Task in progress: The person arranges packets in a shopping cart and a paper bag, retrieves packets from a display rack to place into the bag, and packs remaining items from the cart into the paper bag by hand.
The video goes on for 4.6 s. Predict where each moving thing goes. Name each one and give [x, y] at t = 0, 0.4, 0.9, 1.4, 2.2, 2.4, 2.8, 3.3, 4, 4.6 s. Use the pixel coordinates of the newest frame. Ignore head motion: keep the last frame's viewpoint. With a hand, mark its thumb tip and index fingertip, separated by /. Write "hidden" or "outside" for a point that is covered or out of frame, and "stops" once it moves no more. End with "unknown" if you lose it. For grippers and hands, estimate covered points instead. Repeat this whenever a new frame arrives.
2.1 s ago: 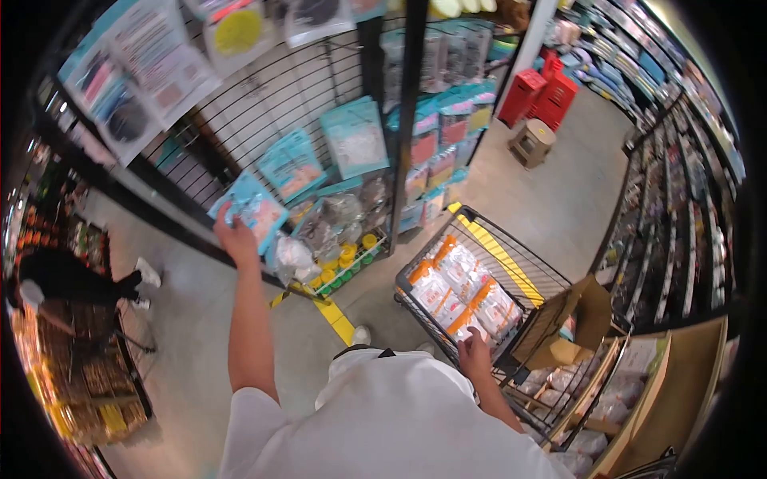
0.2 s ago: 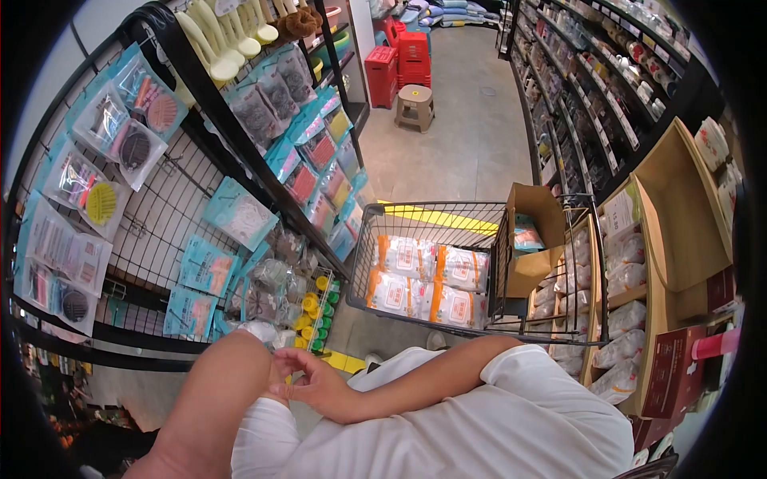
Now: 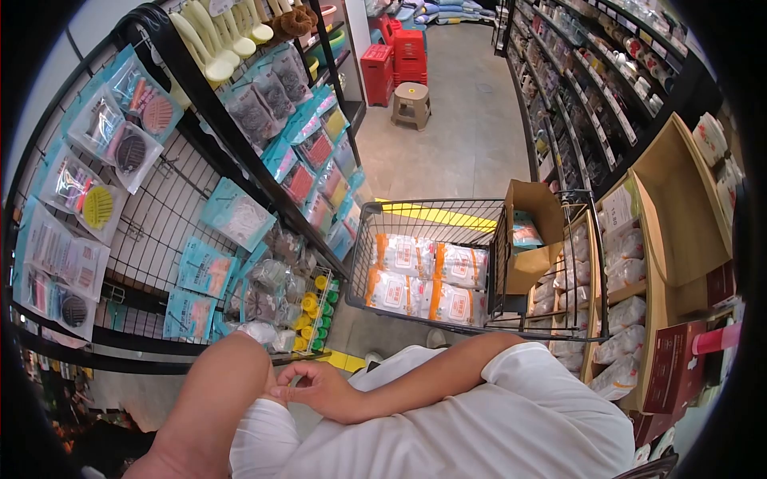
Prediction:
right hand: [276, 398]/[273, 383] [276, 394]/[272, 375] [275, 390]/[274, 377] [277, 391]/[272, 375] [281, 386]/[276, 381] stops

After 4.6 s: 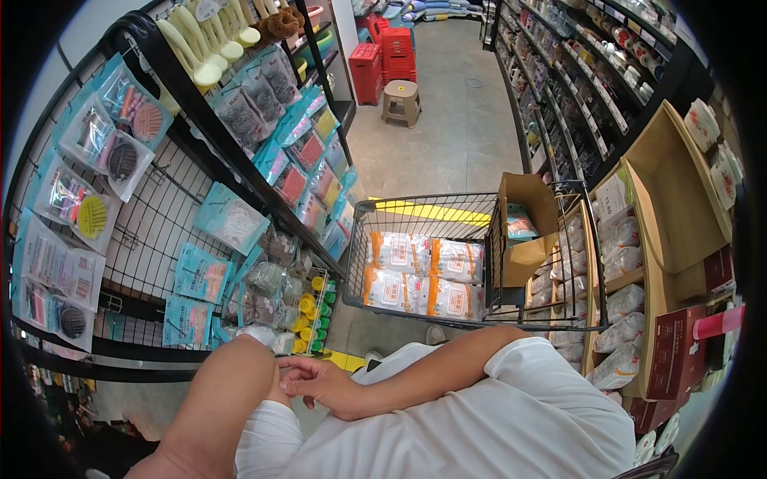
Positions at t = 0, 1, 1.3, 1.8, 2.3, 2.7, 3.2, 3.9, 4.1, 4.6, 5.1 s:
teal packet of mothproof tablets: hidden hidden [520, 236] [536, 181] [298, 330] [217, 342] [212, 337] [187, 326] stops
teal packet of mothproof tablets: hidden hidden hidden hidden hidden hidden hidden hidden hidden [524, 197] [354, 270]
right hand: [282, 383]/[276, 372] [514, 221]/[519, 215] [516, 218]/[519, 218] [540, 191]/[532, 170] [332, 336]/[316, 328] [317, 348]/[310, 343] [327, 335]/[324, 331] [521, 219]/[525, 217] [512, 230]/[523, 230] [528, 206]/[532, 200] [385, 293]/[388, 276]

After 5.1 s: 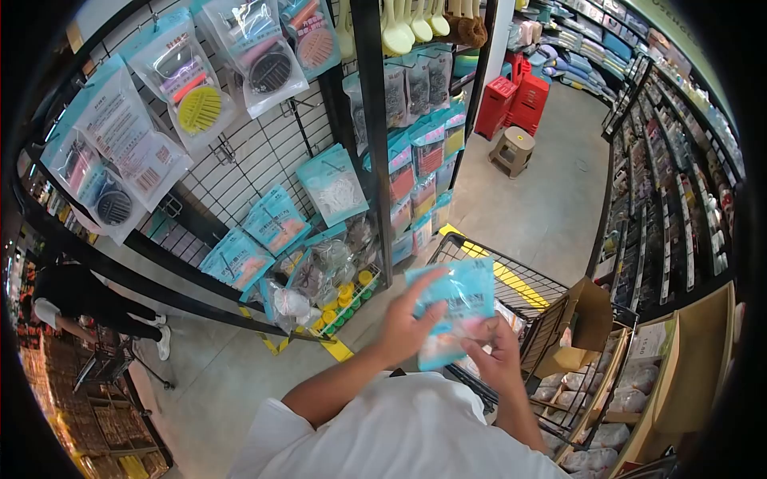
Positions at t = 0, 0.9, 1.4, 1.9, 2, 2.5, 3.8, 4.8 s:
teal packet of mothproof tablets: [452, 311] [325, 139] [300, 124] stops
teal packet of mothproof tablets: hidden hidden hidden [571, 319] [574, 316] [543, 303] [260, 202] [237, 169]
left hand: [445, 310]/[443, 274] [315, 131]/[300, 102] [298, 151]/[272, 120] [412, 346]/[391, 320] [418, 351]/[398, 326] [450, 338]/[452, 311] [245, 189]/[227, 168] [373, 339]/[353, 318]
right hand: [467, 344]/[479, 333] [480, 357]/[482, 351] [579, 320]/[585, 322] [565, 335]/[570, 331] [569, 329]/[572, 327] [540, 326]/[542, 321] [514, 332]/[511, 330] [565, 329]/[569, 329]

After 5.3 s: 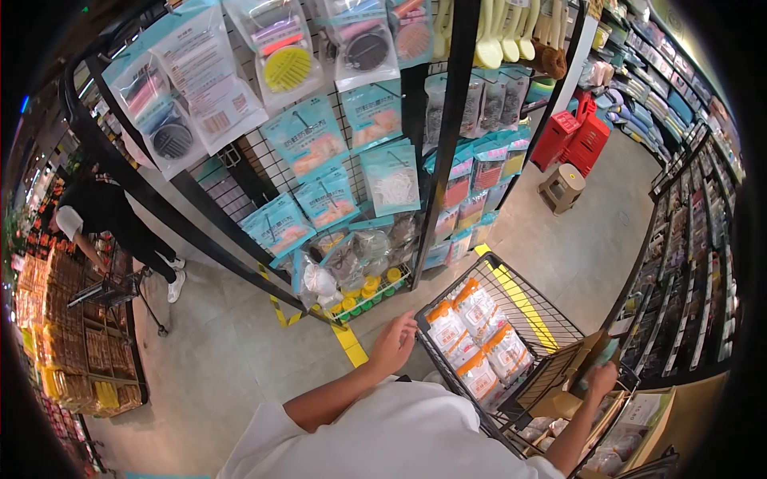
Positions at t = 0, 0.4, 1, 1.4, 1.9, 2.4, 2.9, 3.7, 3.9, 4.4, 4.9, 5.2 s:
teal packet of mothproof tablets: [599, 362] [475, 343] [256, 210] [251, 209] [243, 170] stops
teal packet of mothproof tablets: hidden hidden hidden hidden hidden hidden [580, 376] [406, 190] [404, 148] [393, 128] [377, 111] [377, 111]
left hand: [413, 335]/[412, 313] [450, 340]/[457, 316] [237, 219]/[223, 201] [234, 216]/[217, 199] [238, 190]/[213, 164] [384, 326]/[378, 296] [425, 346]/[430, 322] [405, 195]/[390, 153] [405, 146]/[394, 109] [395, 130]/[385, 100] [391, 204]/[383, 174] [404, 347]/[406, 341]
right hand: [601, 366]/[603, 369] [496, 356]/[495, 350] [436, 361]/[437, 357] [446, 360]/[447, 356] [605, 354]/[610, 352] [560, 380]/[568, 378] [600, 363]/[600, 363] [476, 367]/[471, 360] [489, 369]/[483, 364] [521, 374]/[517, 370] [583, 371]/[584, 372] [565, 379]/[563, 381]

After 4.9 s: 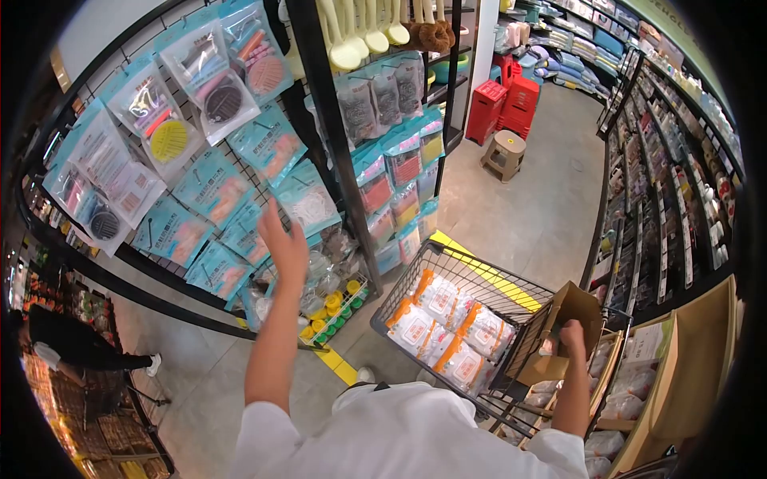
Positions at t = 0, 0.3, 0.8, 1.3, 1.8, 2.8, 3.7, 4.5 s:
teal packet of mothproof tablets: hidden hidden [557, 331] [572, 307] [303, 280] [214, 190] stops
left hand: [295, 227]/[277, 202] [362, 354]/[363, 348] [356, 361]/[357, 354] [387, 342]/[393, 331] [291, 292]/[285, 264] [215, 220]/[196, 199] [377, 367]/[373, 355] [301, 313]/[293, 290]
right hand: [562, 328]/[564, 328] [551, 339]/[550, 341] [550, 341]/[549, 345] [568, 326]/[572, 325] [389, 361]/[396, 344] [570, 319]/[574, 318] [555, 327]/[558, 327] [372, 341]/[374, 320]

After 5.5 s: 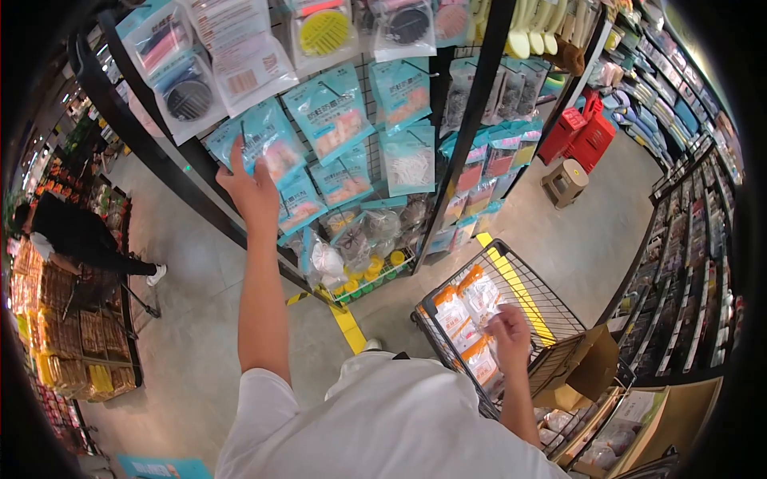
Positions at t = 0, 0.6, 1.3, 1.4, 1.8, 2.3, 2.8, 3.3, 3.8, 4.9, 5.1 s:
teal packet of mothproof tablets: hidden hidden [585, 352] [603, 344] [543, 318] [283, 201] [268, 177] [259, 149] stops
teal packet of mothproof tablets: hidden hidden hidden hidden hidden hidden hidden hidden hidden [565, 319] [481, 321]
left hand: [257, 164]/[238, 139] [408, 271]/[402, 242] [452, 329]/[451, 306] [457, 327]/[460, 304] [489, 334]/[499, 305] [276, 213]/[262, 190] [250, 181]/[239, 161] [287, 191]/[258, 165] [448, 346]/[445, 318] [470, 323]/[480, 301] [467, 326]/[478, 299]
right hand: [498, 320]/[501, 309] [561, 371]/[562, 373] [579, 351]/[581, 354] [597, 350]/[601, 351] [549, 336]/[553, 323] [458, 333]/[462, 319] [471, 338]/[475, 329] [597, 351]/[599, 351] [550, 360]/[546, 366] [559, 332]/[567, 325] [491, 330]/[492, 320]

